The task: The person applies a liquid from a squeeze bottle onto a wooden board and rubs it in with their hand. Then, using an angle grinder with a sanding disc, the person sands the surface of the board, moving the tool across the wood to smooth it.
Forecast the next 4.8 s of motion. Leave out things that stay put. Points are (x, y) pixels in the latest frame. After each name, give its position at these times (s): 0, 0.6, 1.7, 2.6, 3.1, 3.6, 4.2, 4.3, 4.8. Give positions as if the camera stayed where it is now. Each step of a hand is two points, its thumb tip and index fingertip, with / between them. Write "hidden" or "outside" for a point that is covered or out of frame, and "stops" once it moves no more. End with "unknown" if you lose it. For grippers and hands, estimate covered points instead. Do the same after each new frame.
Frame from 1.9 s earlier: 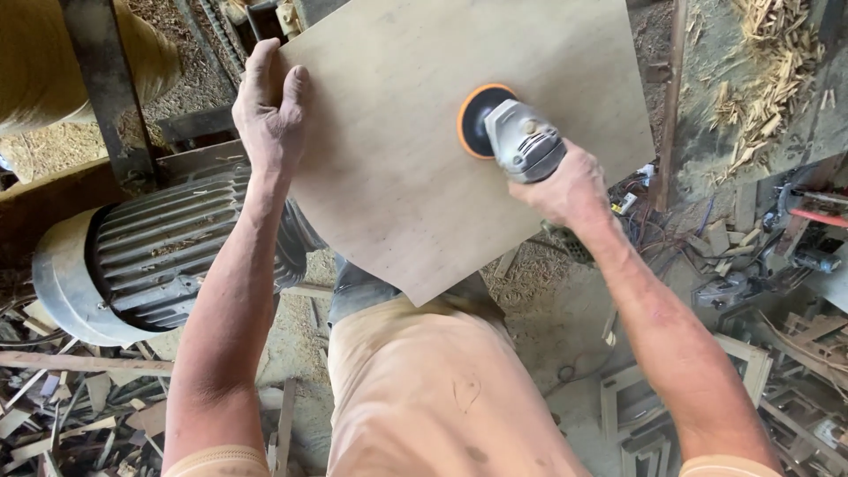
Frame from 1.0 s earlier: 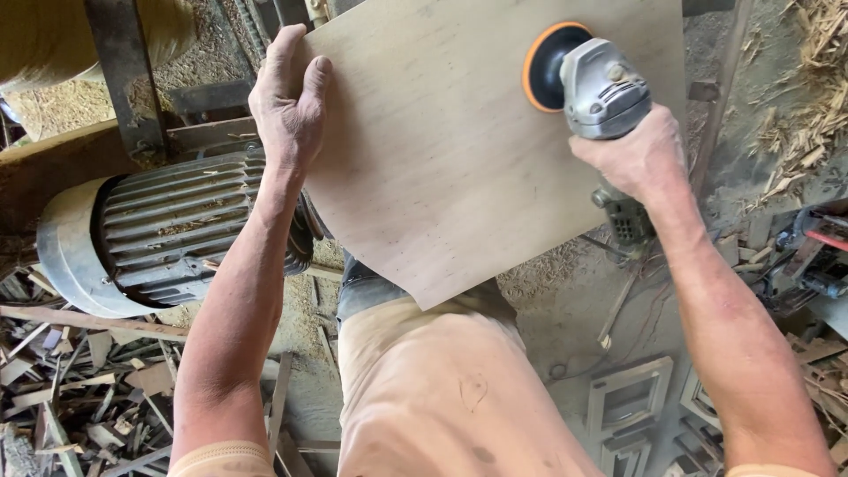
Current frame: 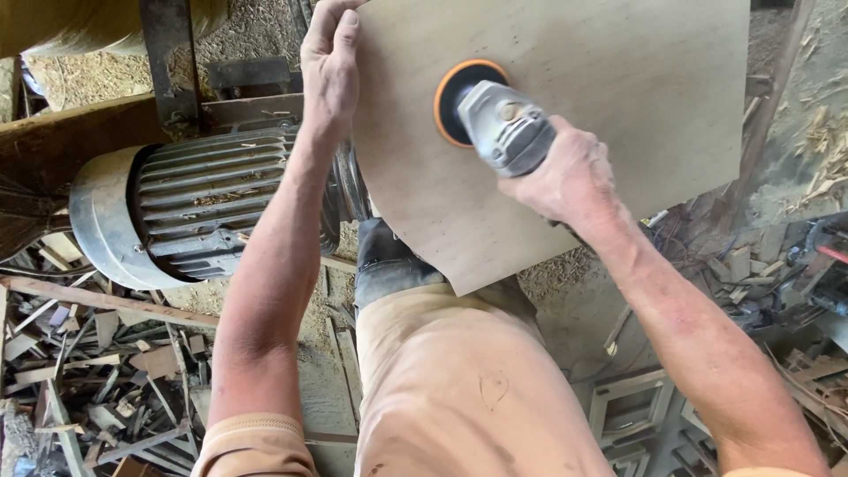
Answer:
angle grinder with orange sanding disc: (514, 140) (590, 88) (479, 104) (612, 22) (495, 68) outside (508, 140) (474, 159) (614, 105)
pale wooden board with curved edge: (537, 106) (547, 102) (555, 97) (553, 83) (547, 86) (553, 86) (543, 99) stops
left hand: (350, 13)/(366, 1) (356, 14)/(371, 2) outside outside/(371, 1) outside/(373, 0) (338, 2)/(372, 7) (345, 6)/(377, 3) stops
right hand: (501, 180)/(534, 141) (567, 138)/(596, 106) (482, 154)/(515, 107) (583, 74)/(608, 56) (489, 118)/(521, 69) (717, 21)/(733, 8) (495, 186)/(529, 143) (475, 201)/(500, 160) (587, 150)/(622, 122)

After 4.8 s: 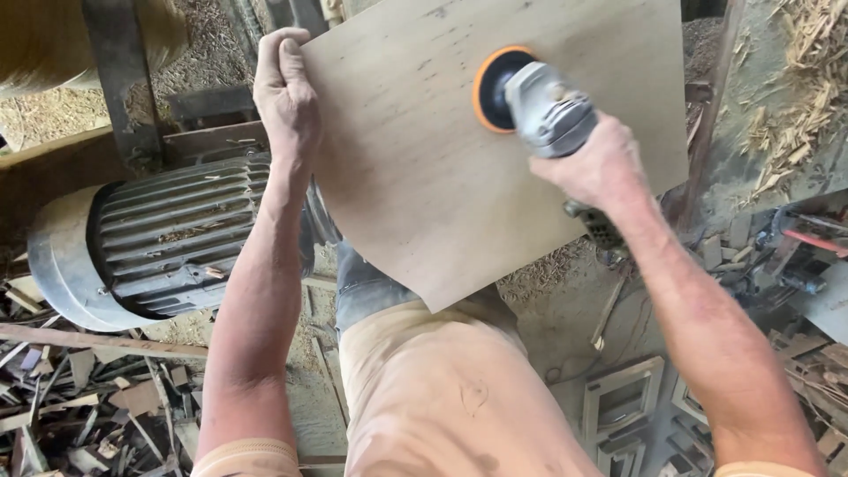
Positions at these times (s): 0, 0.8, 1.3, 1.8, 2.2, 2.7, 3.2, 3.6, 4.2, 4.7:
angle grinder with orange sanding disc: (556, 123) (624, 107) (470, 194) (491, 203) (624, 139) (618, 131) (433, 241) (573, 204) (552, 176) (525, 249)
left hand: (286, 43)/(307, 39) (284, 43)/(305, 39) (295, 47)/(296, 28) (300, 49)/(316, 47) (337, 56)/(315, 43) (338, 56)/(315, 43) (338, 64)/(313, 38) (334, 61)/(294, 23) stops
right hand: (535, 167)/(567, 138) (597, 142)/(617, 127) (464, 237)/(493, 190) (483, 247)/(508, 210) (596, 173)/(617, 163) (592, 171)/(614, 152) (446, 281)/(462, 241) (553, 236)/(578, 220) (534, 211)/(567, 194) (509, 282)/(541, 253)

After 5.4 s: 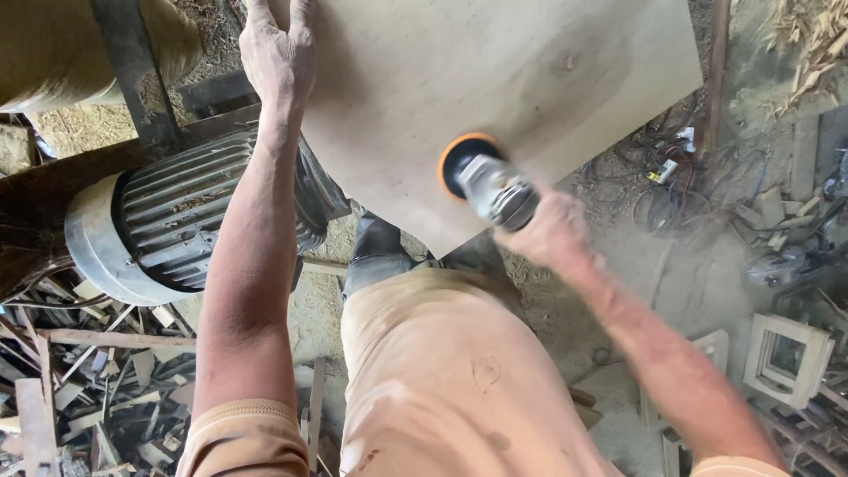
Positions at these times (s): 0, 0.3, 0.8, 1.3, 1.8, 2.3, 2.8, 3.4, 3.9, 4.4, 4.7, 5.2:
angle grinder with orange sanding disc: (504, 197) (514, 226) (671, 105) (519, 231) (596, 193) (622, 97) (448, 199) (705, 51) (702, 206) (667, 254) (637, 260) (758, 300)
pale wooden board with curved edge: (490, 64) (488, 66) (489, 67) (491, 73) (494, 69) (492, 72) (490, 66) (496, 59) (496, 59) (496, 59) (491, 52) (533, 84)
left hand: outside outside outside outside outside outside outside (379, 30)/outside (374, 112)/(330, 68) (506, 314)/(530, 272) (428, 268)/(429, 219) (423, 297)/(440, 284)
right hand: (494, 231)/(524, 187) (507, 258)/(535, 225) (636, 143)/(657, 132) (509, 260)/(538, 231) (572, 220)/(604, 201) (596, 136)/(624, 122) (443, 229)/(485, 194) (672, 80)/(683, 74) (680, 203)/(684, 213) (661, 251)/(647, 240) (620, 259)/(620, 248) (755, 290)/(737, 281)

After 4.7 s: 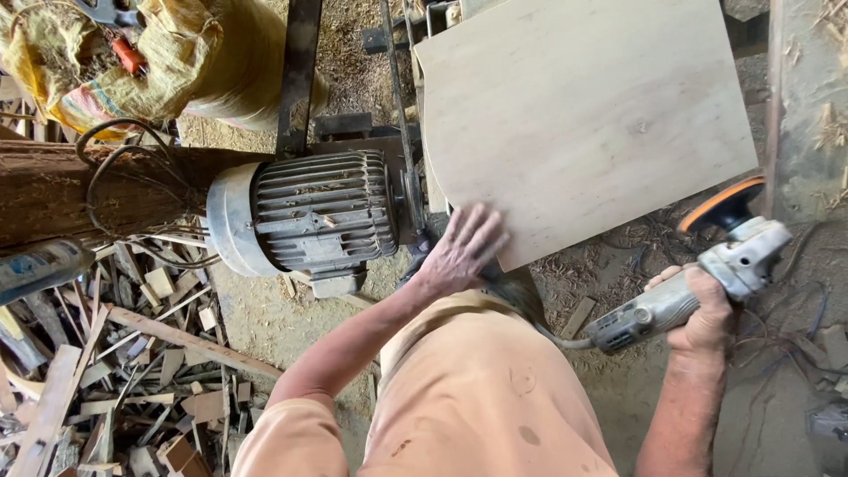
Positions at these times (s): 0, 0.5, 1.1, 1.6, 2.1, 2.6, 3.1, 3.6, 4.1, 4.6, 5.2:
angle grinder with orange sanding disc: (705, 281) (829, 343) (826, 337) (829, 309) (836, 303) outside outside outside outside outside outside
pale wooden board with curved edge: (576, 117) (620, 123) (620, 123) (625, 115) (629, 103) (632, 102) (631, 101) (629, 100) (629, 99) (627, 104) (621, 106)
left hand: (495, 281)/(509, 229) (515, 260)/(534, 247) (448, 290)/(369, 263) (445, 293)/(330, 258) (460, 278)/(335, 243) (451, 288)/(335, 237) (446, 288)/(335, 233) (449, 279)/(334, 232) (445, 281)/(331, 233) (453, 280)/(335, 237) (442, 279)/(326, 231)
right hand: (689, 276)/(687, 271) (825, 331)/(805, 324) (805, 311)/(768, 322) (828, 251)/(775, 280) outside/(821, 276) outside/(841, 283) outside/(840, 280) outside outside (820, 309)/(823, 284) outside

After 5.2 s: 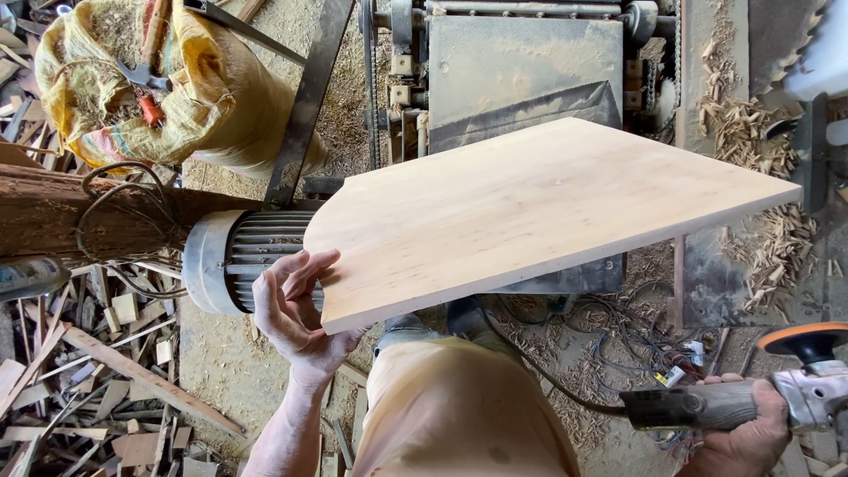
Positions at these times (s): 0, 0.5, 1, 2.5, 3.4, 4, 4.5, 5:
angle grinder with orange sanding disc: (755, 399) (754, 398) (754, 404) (587, 345) (598, 284) (475, 313) (577, 290) (593, 274)
pale wooden board with curved edge: (530, 211) (531, 209) (532, 210) (495, 198) (488, 202) stops
left hand: (358, 330)/(264, 279) (355, 333)/(265, 276) (362, 327)/(265, 276) (426, 308)/(433, 286) (408, 196)/(394, 169) stops
right hand: (758, 388)/(742, 384) (757, 386)/(737, 382) (758, 392)/(740, 387) (551, 354)/(584, 351) (576, 306)/(605, 300) (468, 337)/(496, 321) (551, 307)/(581, 305) (573, 291)/(592, 290)

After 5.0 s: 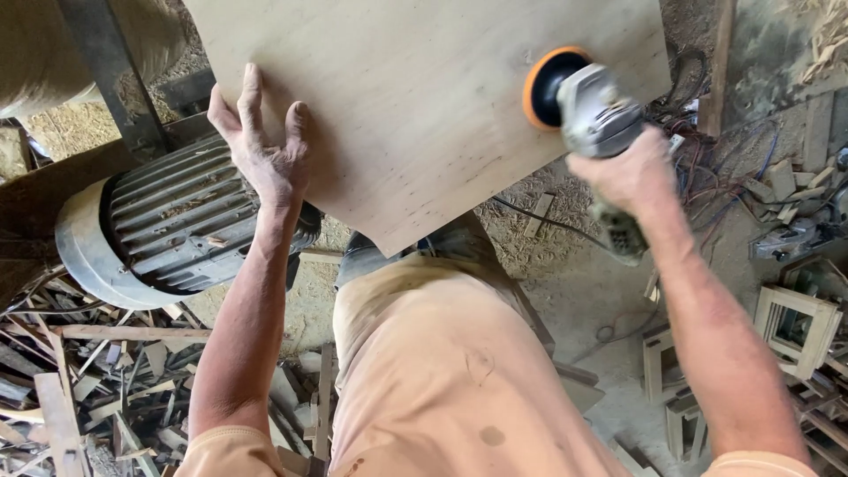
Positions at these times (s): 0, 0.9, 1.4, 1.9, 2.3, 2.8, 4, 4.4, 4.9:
angle grinder with orange sanding disc: (603, 127) (541, 170) (663, 66) (484, 184) (463, 191) (610, 75) (623, 56) (437, 209) (544, 166)
pale wooden board with curved edge: (431, 73) (427, 68) (423, 54) (432, 77) (429, 78) (426, 69) (427, 66) (434, 80) (431, 75)
right hand: (578, 163)/(603, 149) (527, 205)/(559, 172) (623, 110)/(639, 101) (478, 223)/(509, 184) (469, 231)/(494, 193) (576, 118)/(593, 112) (587, 102)/(603, 97) (443, 244)/(474, 205) (527, 204)/(563, 166)

